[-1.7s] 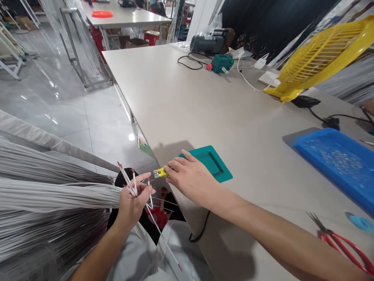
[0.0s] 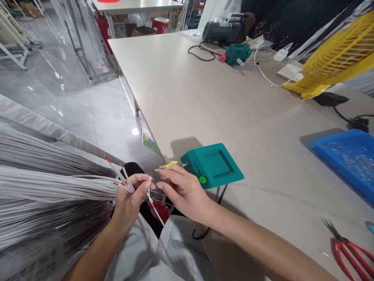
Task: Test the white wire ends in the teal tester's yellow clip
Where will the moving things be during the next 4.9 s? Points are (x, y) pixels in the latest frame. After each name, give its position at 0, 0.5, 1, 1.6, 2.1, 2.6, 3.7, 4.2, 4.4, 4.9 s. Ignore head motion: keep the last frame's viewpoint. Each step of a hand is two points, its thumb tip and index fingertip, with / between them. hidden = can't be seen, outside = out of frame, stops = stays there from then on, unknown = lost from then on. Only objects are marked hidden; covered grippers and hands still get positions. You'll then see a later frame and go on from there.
small bunch of white wires with red tips: (127, 182) (131, 186) (153, 182) (135, 183) (134, 182) (131, 182) (133, 182) (135, 181) (135, 183) (137, 195)
left hand: (150, 181)/(150, 180) (156, 185)/(156, 184) (164, 195)/(165, 198) (154, 181)/(157, 179) (157, 183)/(155, 185) (155, 183)/(153, 186) (155, 185)/(155, 186) stops
right hand: (162, 182)/(154, 173) (164, 180)/(160, 181) (154, 185)/(152, 194) (155, 185)/(152, 193) (163, 178)/(156, 180) (160, 177)/(158, 185) (156, 184)/(155, 185) (158, 183)/(154, 183) (158, 183)/(154, 183) (160, 181)/(156, 185)

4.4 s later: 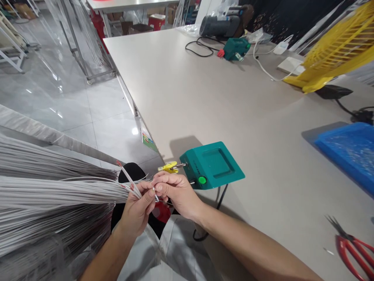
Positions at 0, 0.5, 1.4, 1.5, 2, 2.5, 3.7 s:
small bunch of white wires with red tips: (133, 186) (135, 198) (133, 198) (134, 200) (133, 196) (139, 208) (127, 182)
left hand: (154, 188)/(153, 189) (154, 189)/(156, 188) (155, 190)/(157, 193) (152, 188)/(154, 193) (153, 188)/(154, 190) (147, 195)/(153, 187) (148, 178)/(144, 167)
right hand: (155, 185)/(152, 185) (158, 183)/(154, 187) (156, 182)/(154, 189) (157, 183)/(155, 190) (158, 186)/(151, 187) (157, 188)/(159, 197) (166, 177)/(164, 169)

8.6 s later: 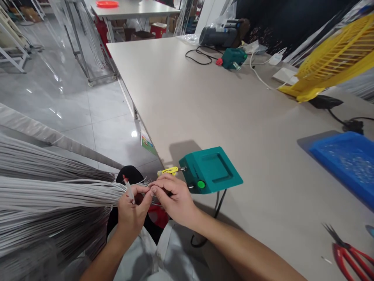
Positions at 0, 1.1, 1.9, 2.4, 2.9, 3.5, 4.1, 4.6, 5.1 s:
small bunch of white wires with red tips: (130, 192) (124, 192) (126, 199) (122, 197) (125, 191) (130, 184) (139, 178) (133, 183) (121, 188)
left hand: (152, 191)/(150, 193) (150, 193)/(150, 195) (153, 194)/(153, 195) (149, 192)/(149, 191) (150, 190)/(149, 190) (153, 181)/(150, 168) (159, 181)/(157, 168) (157, 182)/(152, 169) (149, 187)/(147, 187)
right hand: (154, 186)/(148, 190) (150, 194)/(150, 193) (157, 193)/(154, 192) (154, 192)/(150, 185) (159, 192)/(162, 194) (177, 171)/(173, 168) (178, 172)/(177, 173) (170, 181)/(166, 158) (154, 190)/(148, 181)

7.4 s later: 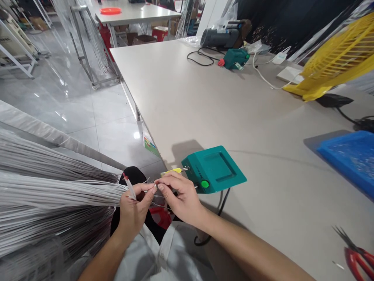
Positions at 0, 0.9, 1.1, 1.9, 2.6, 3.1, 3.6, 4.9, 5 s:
small bunch of white wires with red tips: (131, 190) (126, 195) (130, 195) (128, 198) (131, 199) (126, 198) (130, 197) (144, 178) (144, 179)
left hand: (156, 189)/(156, 187) (153, 189)/(153, 191) (157, 193)/(157, 195) (152, 194)/(154, 198) (155, 191)/(155, 194) (151, 190)/(151, 189) (153, 190)/(153, 191) (163, 181)/(159, 167) (163, 181)/(159, 167)
right hand: (160, 185)/(154, 187) (164, 183)/(156, 179) (159, 192)/(153, 195) (153, 192)/(154, 194) (160, 191)/(155, 189) (159, 190)/(154, 182) (164, 191)/(162, 193) (183, 170)/(179, 177) (183, 170)/(180, 175)

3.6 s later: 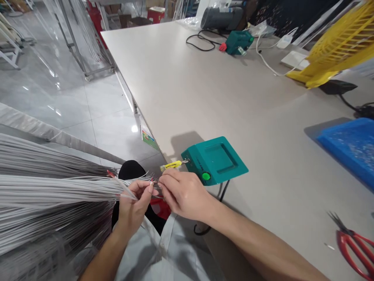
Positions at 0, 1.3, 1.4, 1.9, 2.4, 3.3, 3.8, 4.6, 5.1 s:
small bunch of white wires with red tips: (129, 192) (142, 173) (142, 174) (142, 175) (143, 175) (138, 192) (139, 191) (135, 177) (144, 172)
left hand: (152, 184)/(152, 185) (162, 174)/(157, 160) (162, 174)/(157, 160) (164, 175)/(157, 162) (164, 174)/(158, 163) (161, 184)/(158, 172) (162, 182)/(160, 172) (159, 173)/(155, 162) (163, 174)/(159, 162)
right hand: (164, 185)/(162, 187) (182, 163)/(179, 170) (182, 163)/(180, 168) (183, 162)/(181, 167) (175, 170)/(170, 151) (162, 176)/(166, 179) (163, 175)/(168, 180) (183, 164)/(177, 162) (181, 164)/(181, 165)

